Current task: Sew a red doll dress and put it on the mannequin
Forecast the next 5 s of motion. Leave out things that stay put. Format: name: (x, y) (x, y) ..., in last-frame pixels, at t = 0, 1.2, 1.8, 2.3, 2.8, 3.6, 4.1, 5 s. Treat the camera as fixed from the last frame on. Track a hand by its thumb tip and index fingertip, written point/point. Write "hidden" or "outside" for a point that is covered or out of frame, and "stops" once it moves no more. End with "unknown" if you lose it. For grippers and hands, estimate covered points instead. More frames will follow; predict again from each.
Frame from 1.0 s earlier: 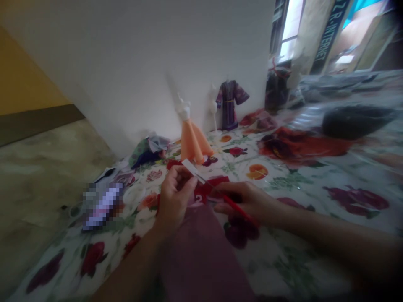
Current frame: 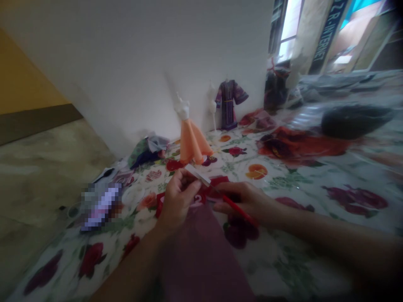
white tape strip: (197, 174) (199, 172) (197, 174) (198, 176) (199, 176) (203, 180) stops
left hand: (201, 181)/(195, 179) (192, 173)/(190, 175) (197, 176)/(191, 177) (197, 177)/(191, 178) (198, 177)/(191, 178) (203, 179)/(195, 181) (204, 180)/(196, 181) (197, 175)/(194, 179)
right hand: (213, 209)/(214, 204) (213, 205)/(212, 198) (213, 209)/(217, 204) (213, 210)/(218, 207) (213, 211)/(221, 209) (213, 208)/(218, 207) stops

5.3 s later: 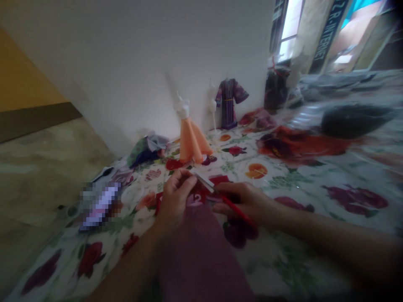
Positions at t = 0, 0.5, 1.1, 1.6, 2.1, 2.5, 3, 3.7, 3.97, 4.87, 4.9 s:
red-handled scissors: (225, 200) (224, 200) (224, 199) (224, 198) (224, 199) (224, 198) (224, 197) (230, 170) (256, 155) (251, 152) (251, 151)
white tape strip: (202, 180) (202, 181) (208, 187) (209, 187) (209, 187) (209, 187) (209, 187) (204, 187) (206, 190) stops
left hand: (199, 176)/(192, 178) (201, 179)/(193, 180) (207, 182)/(200, 185) (207, 183)/(200, 184) (208, 182)/(200, 184) (208, 183)/(201, 183) (208, 183)/(200, 184) (204, 181)/(195, 183) stops
right hand: (212, 210)/(215, 203) (211, 209)/(217, 205) (211, 209)/(218, 207) (212, 207)/(213, 204) (212, 209)/(210, 202) (212, 207)/(211, 202) (211, 206)/(213, 201) (230, 184)/(227, 162) (256, 163)/(255, 148) (251, 156)/(250, 150) (251, 155)/(250, 149)

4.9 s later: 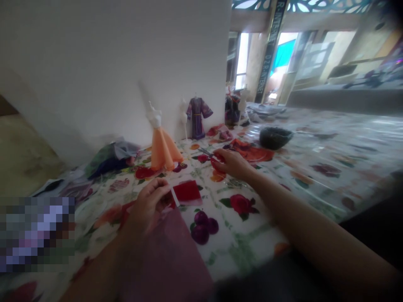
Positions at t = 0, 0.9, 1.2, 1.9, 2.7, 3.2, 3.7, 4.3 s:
red-handled scissors: (214, 159) (220, 157) (225, 150) (231, 162) (226, 168) (225, 171) (225, 169) (220, 169)
white tape strip: (174, 196) (173, 198) (174, 199) (176, 200) (173, 207) (173, 207) (172, 208) (174, 200)
left hand: (174, 187)/(167, 189) (176, 187)/(168, 191) (177, 187)/(169, 191) (178, 189)/(173, 194) (170, 194)/(169, 202) unknown
right hand: (214, 162)/(214, 157) (219, 161)/(216, 153) (225, 156)/(222, 149) (231, 165)/(233, 164) (228, 172)/(225, 165) (226, 174)/(224, 170) (226, 173)/(223, 168) (223, 170)/(220, 167)

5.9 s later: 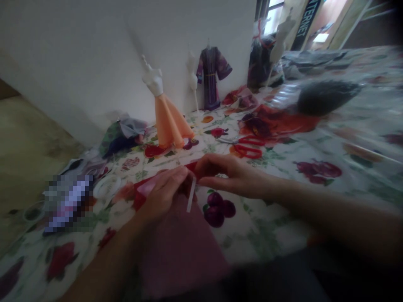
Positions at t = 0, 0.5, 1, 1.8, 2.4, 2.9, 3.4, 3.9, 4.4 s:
white tape strip: (191, 195) (183, 183) (197, 193) (198, 190) (198, 186) (202, 178) (200, 184) (199, 164) (204, 160)
left hand: (186, 168)/(193, 180) (190, 180)/(186, 175) (207, 194)/(199, 192) (209, 191)/(203, 188) (205, 188)/(199, 181) (197, 185)/(194, 187) (200, 187)/(197, 190) (165, 157)/(166, 156) (171, 155)/(168, 152)
right hand: (199, 184)/(198, 179) (202, 175)/(203, 172) (200, 186)/(208, 184) (203, 186)/(209, 185) (206, 185)/(212, 183) (205, 167)/(210, 161) (203, 185)/(204, 186) (205, 164)/(208, 167) (212, 160)/(213, 162)

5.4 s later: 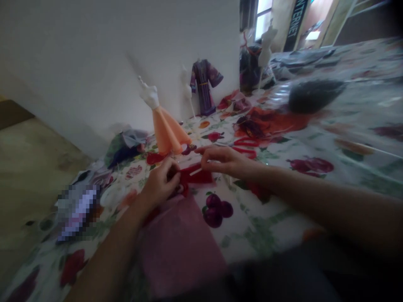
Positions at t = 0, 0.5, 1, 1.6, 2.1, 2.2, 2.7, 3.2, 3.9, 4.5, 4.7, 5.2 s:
white tape strip: (196, 171) (198, 169) (198, 164) (197, 165) (194, 180) (195, 178) stops
red and pink doll dress fabric: (180, 224) (180, 222) (183, 223) (183, 224) (188, 221) (188, 220) (188, 221) (190, 221) (193, 221) (194, 218) stops
left hand: (181, 175)/(179, 173) (189, 176)/(186, 170) (200, 190)/(196, 184) (197, 180)/(196, 183) (191, 173)/(193, 173) (191, 174)/(193, 172) (192, 174)/(192, 169) stops
right hand: (202, 167)/(206, 170) (203, 164)/(208, 167) (203, 160)/(207, 163) (202, 160)/(207, 163) (195, 180)/(203, 180) (195, 178)/(203, 177) (194, 175)/(205, 175) (192, 177)/(203, 177) (194, 180)/(205, 176) (195, 177)/(205, 177) stops

